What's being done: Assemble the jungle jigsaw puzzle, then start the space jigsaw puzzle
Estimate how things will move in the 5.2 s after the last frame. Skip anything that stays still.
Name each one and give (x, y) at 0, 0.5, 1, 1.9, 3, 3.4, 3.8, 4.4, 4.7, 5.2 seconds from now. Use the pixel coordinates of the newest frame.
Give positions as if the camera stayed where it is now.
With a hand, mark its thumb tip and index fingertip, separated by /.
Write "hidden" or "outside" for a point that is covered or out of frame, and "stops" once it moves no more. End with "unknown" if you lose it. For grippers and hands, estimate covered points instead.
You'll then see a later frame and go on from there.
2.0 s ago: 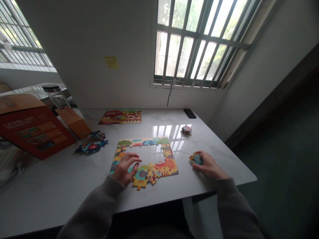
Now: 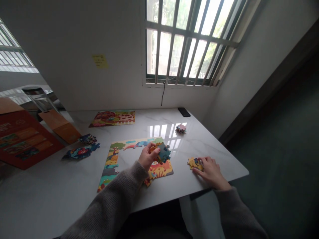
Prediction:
yellow puzzle piece with dark blue patch: (195, 163) (187, 156) (171, 152) (140, 145) (179, 151) (178, 152) stops
yellow spotted puzzle piece: hidden hidden hidden hidden hidden (132, 152) (142, 145) (144, 146) (141, 150) (148, 146)
red lion puzzle piece: hidden hidden hidden hidden hidden hidden hidden (119, 151) (124, 151) (139, 171)
blue elephant puzzle piece: (163, 153) (156, 154) (135, 158) hidden hidden hidden (136, 149) (132, 150) (134, 154) (142, 146)
left hand: (161, 148)/(155, 148) (155, 147)/(149, 147) (136, 144)/(139, 142) (103, 145)/(106, 137) (122, 149)/(124, 147) (129, 150)/(130, 146) (129, 150)/(131, 149) (131, 149)/(130, 150) (130, 150)/(132, 149) (143, 169)/(140, 169)
right hand: (194, 167)/(197, 160) (188, 157)/(192, 156) unknown

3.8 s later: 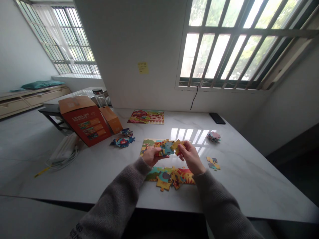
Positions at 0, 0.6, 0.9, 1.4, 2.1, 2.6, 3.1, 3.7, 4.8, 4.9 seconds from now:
yellow spotted puzzle piece: (177, 147) (179, 148) (176, 151) (182, 148) (189, 147) (211, 162) stops
red lion puzzle piece: hidden (155, 148) (159, 149) (170, 171) (172, 176) stops
blue elephant puzzle piece: (168, 149) (165, 149) (166, 154) (175, 148) (165, 147) (169, 154) (171, 154) (172, 147) (175, 152) (174, 152)
blue and yellow elephant puzzle piece: hidden hidden hidden hidden hidden hidden (166, 161) (162, 158) (158, 157) (159, 157)
left hand: (162, 148)/(163, 148) (164, 149)/(162, 149) (165, 149)/(163, 148) (173, 170)/(170, 169) (165, 147)/(162, 146) (168, 150)/(165, 143) (169, 153)/(169, 147) (165, 149)/(165, 149) (161, 154)/(160, 148) (161, 154)/(160, 148)
right hand: (178, 144)/(179, 147) (181, 145)/(182, 146) (177, 148)/(177, 148) (184, 144)/(185, 145) (192, 144)/(189, 143) (211, 157)/(210, 153) (173, 148)/(173, 150) (176, 150)/(175, 142) (178, 157)/(176, 150) (177, 157)/(176, 151)

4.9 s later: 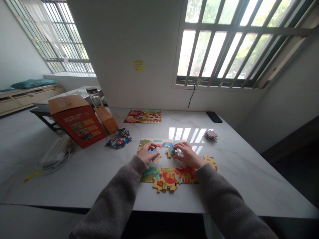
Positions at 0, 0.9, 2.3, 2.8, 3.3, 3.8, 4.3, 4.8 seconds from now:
left hand: (158, 153)/(157, 148) (159, 151)/(159, 146) (161, 150)/(158, 143) (159, 157)/(157, 146) (156, 155)/(157, 146) (164, 148)/(168, 148) (167, 155)/(168, 148) (162, 149)/(162, 145)
right hand: (175, 156)/(173, 150) (172, 156)/(169, 152) (168, 151)/(168, 145) (173, 148)/(172, 144) (178, 150)/(173, 148) (173, 157)/(167, 153) (175, 154)/(172, 148) (176, 156)/(173, 148)

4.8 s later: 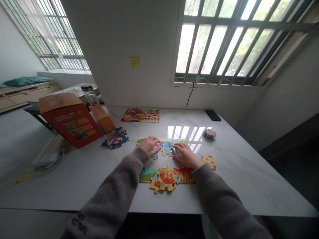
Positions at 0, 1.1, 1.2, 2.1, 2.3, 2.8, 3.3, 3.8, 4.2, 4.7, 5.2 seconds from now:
blue and yellow elephant puzzle piece: (155, 155) (154, 152) (154, 153) (166, 152) (168, 152) (167, 149) (184, 149) (176, 151) stops
left hand: (159, 149)/(160, 144) (149, 158)/(150, 151) (150, 158)/(150, 152) (163, 147)/(161, 148) (166, 153)/(160, 156) (164, 150)/(158, 155) (160, 147)/(163, 148) (166, 156)/(169, 155) (169, 158)/(173, 153) (172, 158)/(174, 154) (144, 135)/(147, 133)
right hand: (174, 156)/(171, 147) (175, 156)/(171, 148) (174, 156)/(171, 148) (170, 152)/(167, 145) (171, 149)/(168, 141) (172, 155)/(169, 145) (183, 153)/(180, 147) (181, 155)/(175, 151) (180, 155)/(175, 151) (181, 155)/(177, 150) (186, 148)/(181, 145)

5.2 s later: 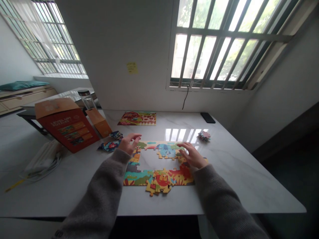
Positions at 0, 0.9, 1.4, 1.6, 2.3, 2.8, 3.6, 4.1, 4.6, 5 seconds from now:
red lion puzzle piece: (162, 179) (163, 181) (162, 181) (161, 178) (166, 157) (173, 149) (173, 154) (170, 162) (173, 164) (174, 166)
left hand: (140, 139)/(143, 137) (162, 194)/(165, 175) (162, 190)/(167, 173) (162, 182)/(161, 179) (168, 156)/(163, 158) (160, 172)/(160, 160) (163, 161)/(163, 157) (167, 168)/(168, 154) (174, 168)/(171, 156) (174, 171)/(174, 160)
right hand: (181, 151)/(176, 147) (181, 149)/(177, 148) (182, 148)/(178, 146) (182, 148)/(178, 146) (171, 152)/(167, 144) (176, 147)/(176, 146) (174, 151)/(175, 147) (173, 157)/(172, 154) (187, 164)/(180, 162) (184, 168)/(178, 168)

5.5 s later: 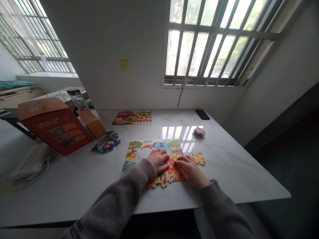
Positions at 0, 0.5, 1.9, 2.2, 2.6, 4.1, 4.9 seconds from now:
orange and yellow patterned puzzle piece: (164, 179) (164, 179) (161, 176) (161, 174) (155, 148) (154, 153) (140, 153)
left hand: (169, 167)/(169, 159) (168, 166)/(168, 161) (145, 147)/(145, 149) (137, 139)/(138, 142) (153, 150)/(154, 155) (129, 150)/(132, 149) (130, 153)/(135, 152)
right hand: (179, 165)/(173, 164) (178, 167)/(173, 166) (158, 182)/(155, 175) (158, 179)/(156, 172) (155, 157)/(158, 150) (157, 160)/(157, 154) (141, 158)/(141, 152)

